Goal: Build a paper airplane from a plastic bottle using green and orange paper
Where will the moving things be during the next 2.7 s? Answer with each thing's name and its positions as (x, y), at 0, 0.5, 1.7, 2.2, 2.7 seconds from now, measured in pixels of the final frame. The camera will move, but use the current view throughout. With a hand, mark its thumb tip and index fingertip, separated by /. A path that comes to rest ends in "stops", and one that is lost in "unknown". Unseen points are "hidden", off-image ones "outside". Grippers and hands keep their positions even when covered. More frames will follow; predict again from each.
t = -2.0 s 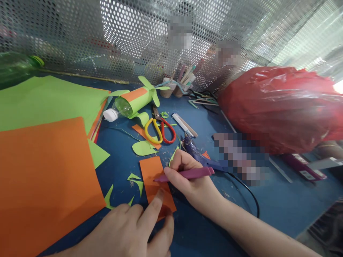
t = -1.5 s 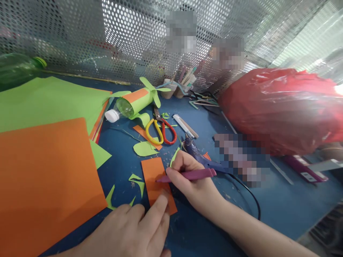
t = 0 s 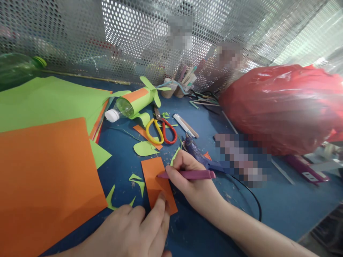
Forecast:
right hand: (166, 166)/(179, 172) (162, 171)/(176, 176) (165, 177)/(180, 183) (171, 160)/(185, 169) (167, 164)/(180, 172)

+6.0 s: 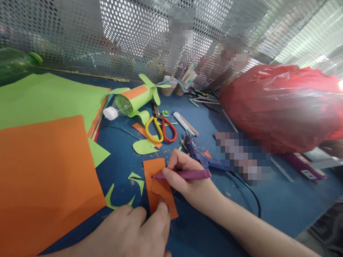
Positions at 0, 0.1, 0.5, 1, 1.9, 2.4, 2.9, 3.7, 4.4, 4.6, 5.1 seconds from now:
small orange paper rectangle: hidden (160, 189) (160, 189) (160, 189) (160, 190) (160, 190) (160, 190) (155, 172) stops
purple marker pen: (182, 175) (181, 175) (178, 173) (179, 172) (187, 173) (190, 173) (192, 175) (193, 169) (184, 175) (182, 176) (183, 178)
right hand: (164, 169)/(175, 174) (163, 169)/(174, 174) (158, 167)/(169, 170) (159, 167)/(167, 168) (168, 163)/(180, 170) (172, 167)/(184, 173) (172, 169)/(184, 176) (174, 156)/(184, 165) (163, 168)/(176, 172) (162, 169)/(176, 173) (162, 175)/(177, 181)

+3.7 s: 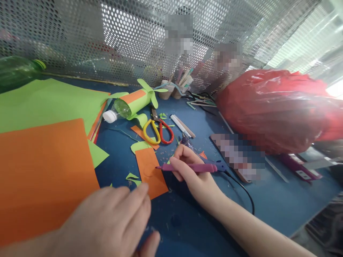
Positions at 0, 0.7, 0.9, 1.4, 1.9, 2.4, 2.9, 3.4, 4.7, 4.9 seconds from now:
purple marker pen: (186, 168) (178, 174) (177, 175) (178, 177) (178, 179) (183, 170) (183, 171) (184, 175) (183, 176) (198, 159)
left hand: (149, 221)/(147, 200) (140, 187)/(147, 181) (141, 189)/(146, 184) (141, 189)/(147, 183) (141, 189)/(146, 184) (141, 189)/(147, 185) (140, 188)/(146, 183) (141, 189)/(146, 181) (143, 189)/(147, 184) (143, 192)/(149, 183)
right hand: (169, 157)/(179, 164) (159, 168)/(171, 172) (158, 169)/(171, 173) (158, 175)/(172, 180) (162, 176)/(174, 182) (164, 162)/(177, 169) (165, 164)/(178, 171) (168, 172)/(183, 177) (167, 173)/(181, 179) (192, 140)/(189, 155)

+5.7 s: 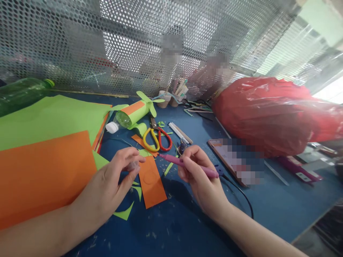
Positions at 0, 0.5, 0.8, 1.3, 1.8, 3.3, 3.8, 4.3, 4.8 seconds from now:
small orange paper rectangle: (152, 181) (152, 181) (152, 181) (152, 181) (152, 181) (147, 179) (147, 179) (138, 161) (136, 166)
purple marker pen: (189, 165) (173, 176) (171, 173) (167, 179) (164, 181) (162, 132) (168, 130) (174, 129) (174, 129)
clear pen cap: (132, 166) (137, 170) (139, 171) (140, 181) (140, 184) hidden hidden hidden hidden
left hand: (138, 167)/(139, 156) (140, 173)/(145, 168) (141, 173)/(146, 169) (142, 183)/(144, 180) (141, 187)/(146, 182) (139, 178)/(152, 153) (145, 173)/(148, 171) (141, 154)/(144, 153) (142, 154)/(146, 157)
right hand: (185, 155)/(185, 162) (172, 167)/(175, 173) (170, 165)/(176, 173) (168, 164)/(176, 177) (166, 165)/(173, 177) (165, 141)/(169, 141) (154, 133)/(155, 126) (167, 132)/(168, 127) (159, 135)/(160, 131)

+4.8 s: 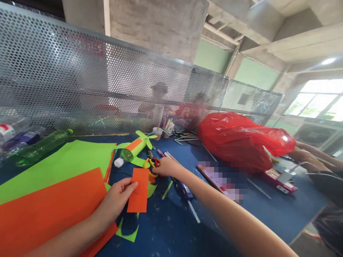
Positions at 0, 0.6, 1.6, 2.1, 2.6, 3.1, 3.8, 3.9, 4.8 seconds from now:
small orange paper rectangle: (139, 191) (141, 184) (136, 174) (133, 168) (132, 172) (134, 169) stops
scissors with red and yellow handles: (152, 163) (163, 167) (166, 178) (160, 180) (154, 186) stops
right hand: (155, 164)/(155, 161) (155, 178)/(156, 181) (154, 187)/(157, 189) (160, 189)/(165, 203) (157, 204)/(156, 204) (155, 199)/(156, 205) (155, 200)/(159, 205) (155, 201)/(160, 206) (154, 206)/(158, 205)

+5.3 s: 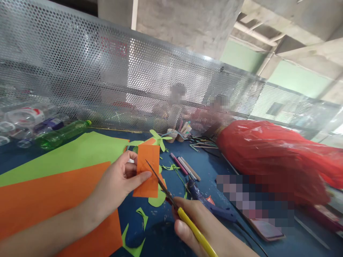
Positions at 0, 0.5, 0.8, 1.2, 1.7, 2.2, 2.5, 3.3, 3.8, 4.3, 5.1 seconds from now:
scissors with red and yellow handles: (174, 203) (174, 203) (175, 203) (175, 204) (173, 205) (173, 208) (172, 208) (175, 210) (175, 205) (176, 206) (178, 207)
left hand: (154, 169)/(143, 164) (153, 169)/(143, 164) (153, 169)/(143, 164) (153, 170)/(143, 163) (153, 170)/(144, 163) (153, 171)/(146, 161) (154, 171)/(147, 161) (156, 175)/(149, 162) (154, 173)/(155, 166) (156, 175)/(156, 169) (156, 175)/(158, 167)
right hand: (173, 225)/(169, 221) (171, 225)/(171, 224) (172, 224)/(173, 227) (173, 223)/(170, 226) (169, 225)/(173, 229) (165, 227)/(179, 228) (161, 235)/(177, 226) (167, 233)/(181, 232) (176, 225)/(181, 230) (176, 223)/(179, 227) (176, 224)/(180, 230)

